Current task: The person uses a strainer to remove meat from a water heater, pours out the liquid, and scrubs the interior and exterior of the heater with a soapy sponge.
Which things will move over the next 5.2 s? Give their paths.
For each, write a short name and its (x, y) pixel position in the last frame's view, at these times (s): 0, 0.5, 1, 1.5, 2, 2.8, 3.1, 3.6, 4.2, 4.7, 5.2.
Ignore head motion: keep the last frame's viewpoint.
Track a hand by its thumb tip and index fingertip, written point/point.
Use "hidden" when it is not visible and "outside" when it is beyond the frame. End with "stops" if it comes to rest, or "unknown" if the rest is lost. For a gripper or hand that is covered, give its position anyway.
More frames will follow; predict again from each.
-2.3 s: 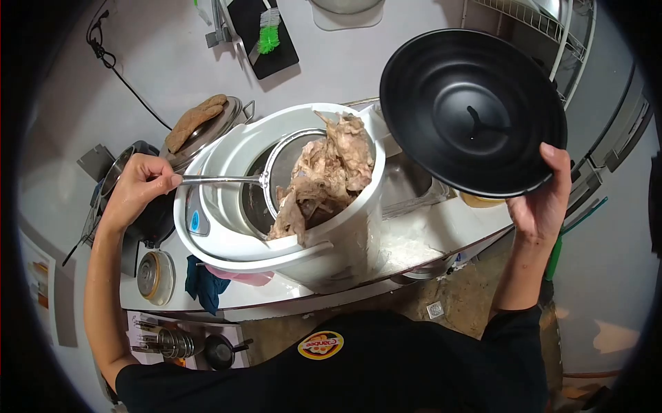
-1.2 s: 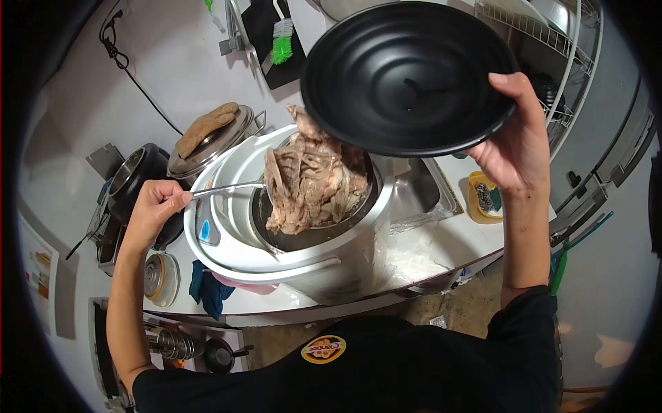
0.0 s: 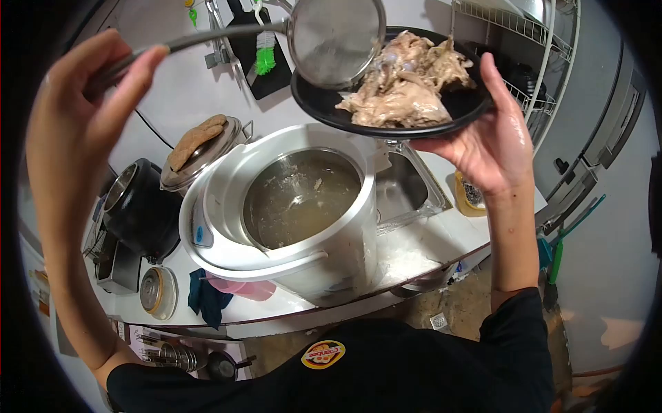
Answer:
metal mesh strainer: (316, 39) (260, 160) (290, 185) (291, 217) (314, 213) (285, 185) (259, 150) (443, 160) (440, 221) (430, 229) (426, 228)
black bowl: (393, 91) (463, 186) (433, 233) stops
boiled meat: (405, 83) (474, 192) (440, 237) stops
left hand: (143, 56)/(111, 83) (125, 139)/(109, 130) (256, 183)/(260, 181) (267, 203)/(270, 200) (217, 184)/(216, 186) (159, 196)/(154, 192) (137, 211)/(144, 214) (343, 282)/(341, 242) (388, 290)/(403, 258) (394, 299)/(399, 268) (333, 339)/(343, 320)
right hand: (490, 58)/(421, 61) (518, 188)/(493, 182) (465, 242)/(455, 238) (466, 234)/(453, 234) (465, 235)/(452, 235) (466, 234)/(452, 233) (473, 233)/(455, 234) (527, 239)/(518, 230) (524, 234)/(517, 227) (496, 233)/(496, 225) (494, 229)/(501, 216)

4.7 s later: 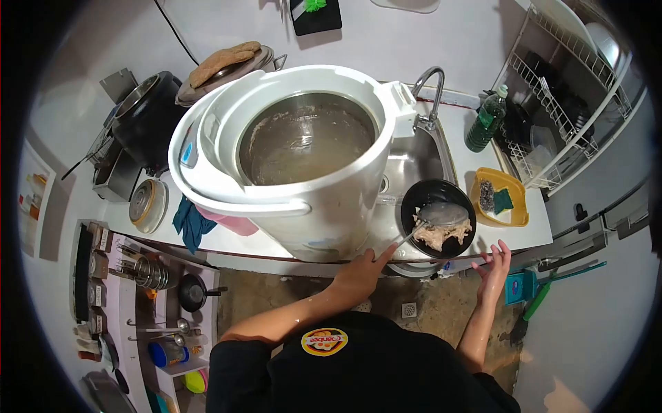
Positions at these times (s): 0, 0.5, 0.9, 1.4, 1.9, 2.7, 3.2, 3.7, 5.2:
metal mesh strainer: (434, 218) (430, 215) (430, 215) (445, 221) (491, 359) hidden hidden hidden hidden
black bowl: (438, 219) (438, 219) (438, 219) (446, 219) (490, 344) hidden hidden hidden hidden
boiled meat: (442, 229) (442, 229) (442, 229) (444, 232) (479, 352) hidden hidden hidden hidden
left hand: (374, 275)/(389, 246) (298, 297)/(315, 280) (291, 286)/(307, 274) (368, 292)/(371, 251) (392, 373)/(408, 329) outside/(346, 412) outside (304, 389)/(312, 380) (311, 254)/(298, 230)
right hand: (497, 249)/(499, 241) (498, 244)/(509, 234) (443, 253)/(443, 248) (450, 256)/(459, 240) (471, 376)/(491, 360) unknown

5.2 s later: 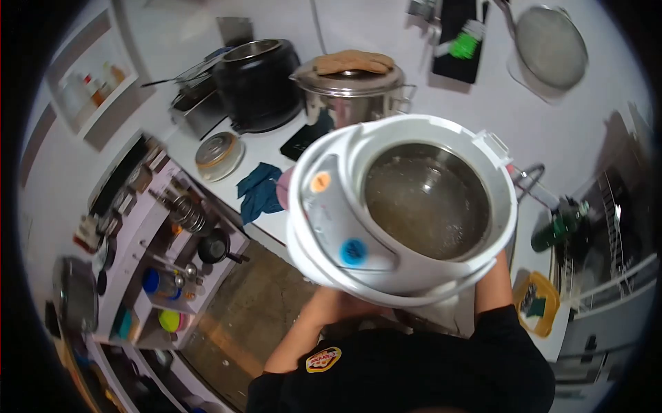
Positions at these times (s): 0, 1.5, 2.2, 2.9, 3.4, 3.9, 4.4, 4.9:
white electric water heater: (401, 212) (234, 281) (176, 201) (217, 150) (187, 125) (212, 134) (276, 138) (260, 136)
right hand: (518, 195)/(486, 171) (269, 222)/(232, 211) (203, 121)/(187, 122) (248, 80)/(236, 81) (152, 147)/(152, 111) (174, 149)/(191, 107) (193, 169)/(202, 105) (192, 138)/(226, 98)

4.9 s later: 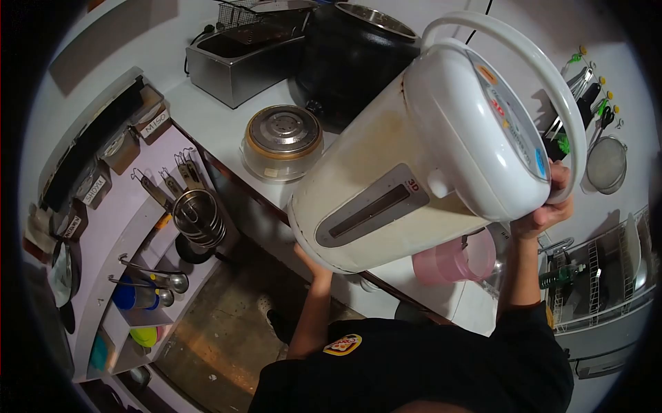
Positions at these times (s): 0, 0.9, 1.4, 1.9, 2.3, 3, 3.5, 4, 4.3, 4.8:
white electric water heater: (424, 165) (394, 106) outside outside outside outside outside outside outside outside
left hand: (317, 233)/(309, 221) (318, 193)/(319, 177) (245, 83)/(254, 71) (212, 36)/(222, 28) (177, 19)/(198, 18) outside outside outside outside outside
right hand: (526, 223)/(537, 165) (539, 106)/(558, 58) outside outside outside outside outside outside outside (454, 4)/outside

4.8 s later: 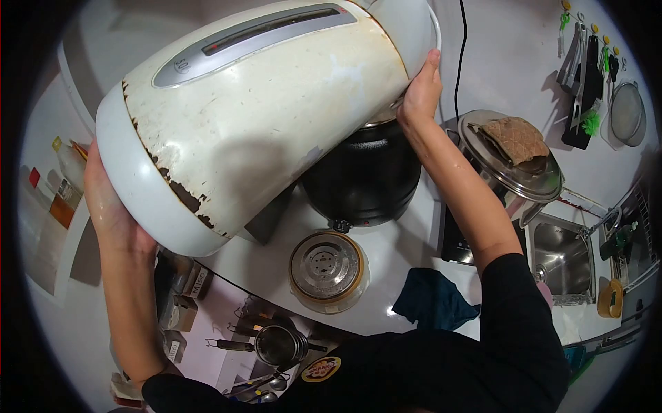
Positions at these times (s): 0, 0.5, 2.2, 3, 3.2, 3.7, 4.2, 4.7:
white electric water heater: (259, 114) (276, 100) (572, 360) (622, 319) (618, 274) (584, 242) (570, 245) (574, 248)
left hand: (108, 128)/(137, 109) (118, 78)/(157, 65) (397, 406)/(438, 351) (568, 315)/(572, 321) (584, 279)/(586, 275) (555, 254)/(557, 253) (542, 256)/(543, 253) (583, 238)/(576, 227)
right hand: (438, 53)/(407, 53) (453, 65)/(423, 60) unknown

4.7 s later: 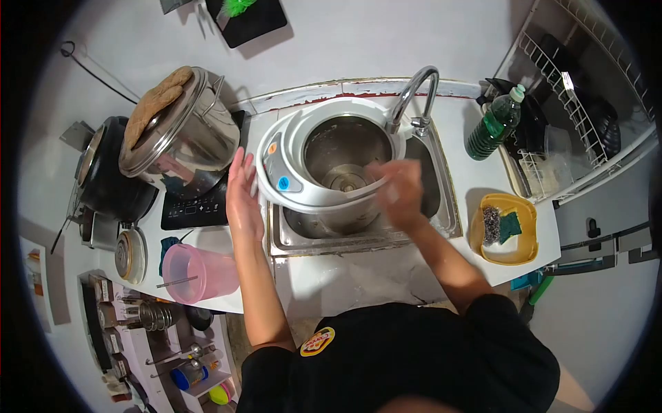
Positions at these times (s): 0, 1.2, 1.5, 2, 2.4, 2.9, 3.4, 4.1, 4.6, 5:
white electric water heater: (331, 167) (331, 167) (331, 167) (331, 167) (331, 167) (339, 170) (339, 172) (349, 168) stops
green and yellow sponge: (509, 226) (509, 226) (504, 226) (526, 214) (371, 126) (392, 148) (383, 131) (373, 120) (382, 135) (385, 131)
left hand: (243, 171)/(246, 154) (213, 231)/(202, 221) (417, 224)/(429, 221) (476, 213)/(480, 207) (370, 134)/(374, 118) (392, 138)/(395, 143) (384, 124)/(383, 128) (376, 122)/(378, 127) (380, 121)/(383, 125) (379, 122)/(373, 123)
right hand: (376, 182)/(384, 167) (494, 179)/(493, 176) (503, 239)/(506, 222) (531, 228)/(535, 213) (420, 128)/(420, 117) (402, 113)/(398, 109) (406, 129)/(409, 123) (388, 188)/(407, 182) (387, 189)/(408, 182) (381, 198)/(401, 192)

